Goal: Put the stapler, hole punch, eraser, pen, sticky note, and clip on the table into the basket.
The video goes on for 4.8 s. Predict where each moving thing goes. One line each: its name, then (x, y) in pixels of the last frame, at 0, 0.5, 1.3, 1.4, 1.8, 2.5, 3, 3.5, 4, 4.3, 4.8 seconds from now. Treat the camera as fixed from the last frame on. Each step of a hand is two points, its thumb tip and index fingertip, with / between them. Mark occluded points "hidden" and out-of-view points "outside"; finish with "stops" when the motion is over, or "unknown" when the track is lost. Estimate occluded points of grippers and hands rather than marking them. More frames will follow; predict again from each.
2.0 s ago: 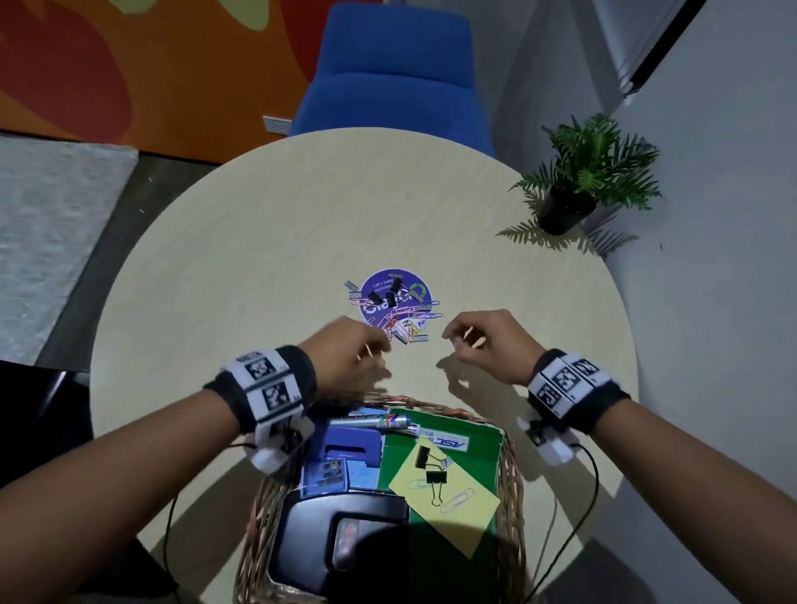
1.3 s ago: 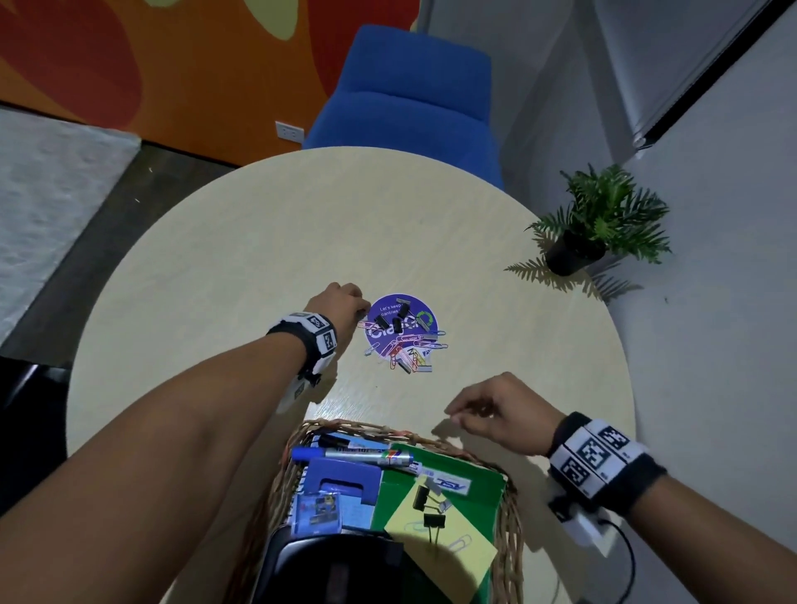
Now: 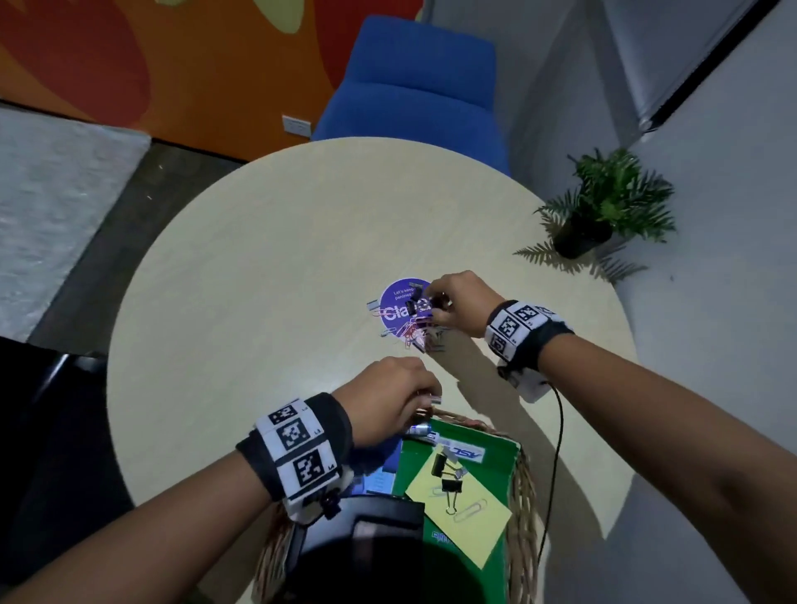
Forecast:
black binder clip: (440, 300) (462, 456) (477, 481) stops
black binder clip: (411, 306) (411, 306) (414, 297) (411, 291) (371, 310) (415, 428) (453, 529) stops
small strip of staples: (438, 347) (438, 347) (438, 347) (438, 347) (438, 347) (438, 347) (438, 347) (438, 347) (437, 348) (457, 343) (478, 425)
left hand: (427, 393)/(436, 395) (386, 339)/(390, 331) (410, 304)/(411, 296) (409, 298)/(409, 289) (370, 322)/(372, 312) (462, 518)/(467, 482) (403, 323)/(407, 317) (406, 328)/(417, 325) (410, 320)/(408, 319) (406, 322)/(404, 328) (457, 459)/(457, 459)
right hand: (432, 314)/(429, 304) (469, 446)/(461, 437) (458, 353)/(454, 347) (448, 348)/(448, 346) (414, 340)/(424, 344) (482, 410)/(474, 414) (488, 451)/(479, 456) (467, 362)/(460, 362) (443, 347)/(446, 347) (471, 349)/(469, 350) (495, 433)/(492, 434)

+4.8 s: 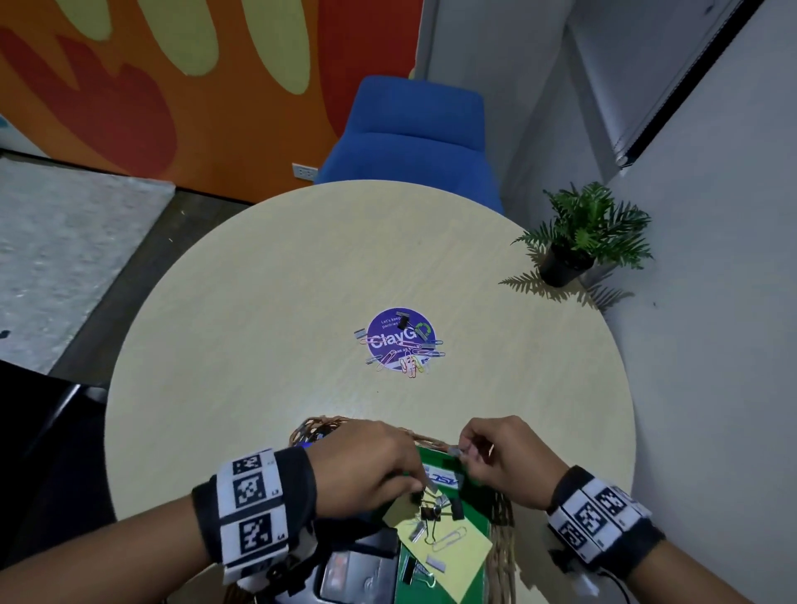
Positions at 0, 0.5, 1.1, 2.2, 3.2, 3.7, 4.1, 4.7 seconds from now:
small strip of staples: (455, 450) (459, 494) (459, 494) (459, 494) (459, 494) hidden hidden hidden
left hand: (420, 479)/(424, 480) (360, 362)/(362, 354) (353, 332)/(351, 328) (382, 348)/(383, 341) (366, 352)/(363, 350) (371, 355)/(371, 356) (369, 340)/(367, 346) (421, 466)/(434, 469)
right hand: (468, 457)/(464, 458) (458, 447)/(453, 434) (432, 347)/(424, 344) (456, 343)/(448, 337) (462, 383)/(452, 375) (430, 333)/(426, 329) (429, 324)/(426, 326) (474, 411)/(466, 405)

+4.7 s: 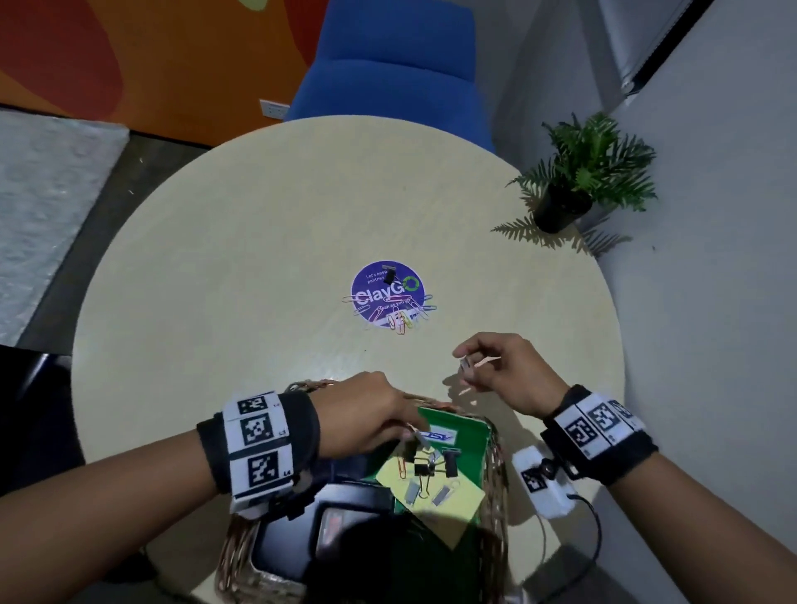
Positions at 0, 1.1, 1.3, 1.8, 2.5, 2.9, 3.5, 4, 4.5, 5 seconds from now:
black binder clip: (390, 276) (390, 276) (390, 276) (408, 315) (444, 388) (430, 503) (430, 503) (430, 503) (430, 503) hidden
left hand: (414, 427)/(427, 429) (377, 265)/(383, 261) (381, 265)/(383, 262) (380, 257)/(373, 257) (384, 402)/(403, 390) (329, 293)/(331, 288) (346, 294)/(342, 298) (368, 312)/(366, 310) (386, 389)/(399, 388) (347, 298)/(340, 297)
right hand: (467, 368)/(459, 361) (397, 281)/(400, 276) (411, 273)/(408, 278) (407, 278)/(411, 278) (470, 383)/(454, 382) (458, 385)/(449, 389) (435, 311)/(432, 315) (445, 311)/(442, 317) (473, 371)/(460, 374) (447, 342)/(438, 337)

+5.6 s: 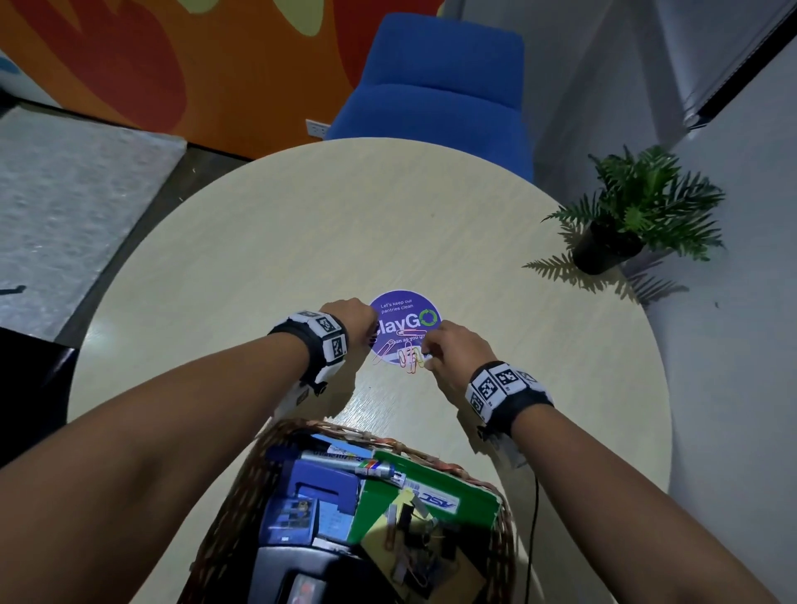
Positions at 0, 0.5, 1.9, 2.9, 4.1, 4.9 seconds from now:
left hand: (366, 337)/(362, 333) (399, 422)/(407, 420) (377, 366)/(370, 344) (386, 428)/(400, 430) (397, 356)/(397, 347) (366, 353)/(364, 356)
right hand: (429, 362)/(427, 354) (430, 357)/(431, 358) (470, 424)/(465, 416) (466, 372)/(462, 380) (422, 359)/(428, 357) (467, 391)/(463, 392)

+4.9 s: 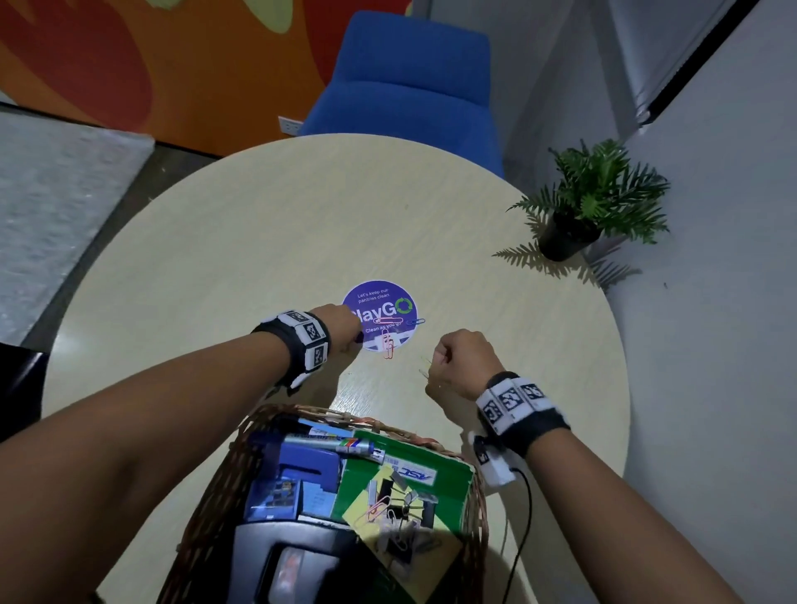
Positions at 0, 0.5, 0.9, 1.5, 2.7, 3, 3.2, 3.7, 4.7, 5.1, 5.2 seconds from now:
left hand: (344, 341)/(342, 344) (357, 363)/(363, 365) (370, 433)/(385, 428) (381, 310)/(384, 311) (381, 449)/(388, 454) (385, 508)/(388, 516) (356, 471)/(377, 470) (393, 342)/(388, 338) (378, 339)/(386, 335) (406, 502)/(414, 498) (396, 477)/(403, 467)
right hand: (441, 372)/(438, 373) (434, 380)/(437, 379) (388, 355)/(390, 339) (405, 354)/(410, 359) (399, 333)/(389, 313) (397, 332)/(399, 325) (412, 334)/(415, 338) (439, 458)/(425, 470) (462, 526)/(432, 492) (485, 570)/(459, 534) outside/(471, 572)

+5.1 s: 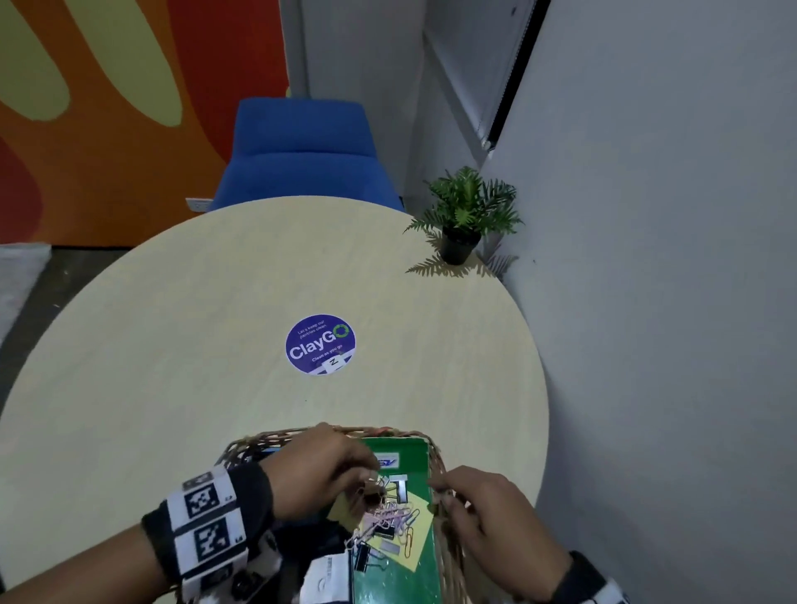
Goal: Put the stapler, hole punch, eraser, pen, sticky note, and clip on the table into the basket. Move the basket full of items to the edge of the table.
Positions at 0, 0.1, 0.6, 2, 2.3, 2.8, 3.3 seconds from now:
wicker basket of stationery: (336, 529) (336, 529) (330, 546) (331, 479) (424, 399) (475, 346) (481, 336)
left hand: (372, 469)/(379, 468) (359, 452)/(365, 448) (284, 429)/(300, 430) (228, 523)/(245, 473) (346, 430)/(357, 391) (420, 372)/(431, 344) (444, 362)/(438, 337)
right hand: (444, 496)/(421, 481) (462, 523)/(436, 506) outside (410, 565)/(391, 505) (510, 462)/(492, 412) (540, 356)/(536, 342) (519, 389)/(565, 360)

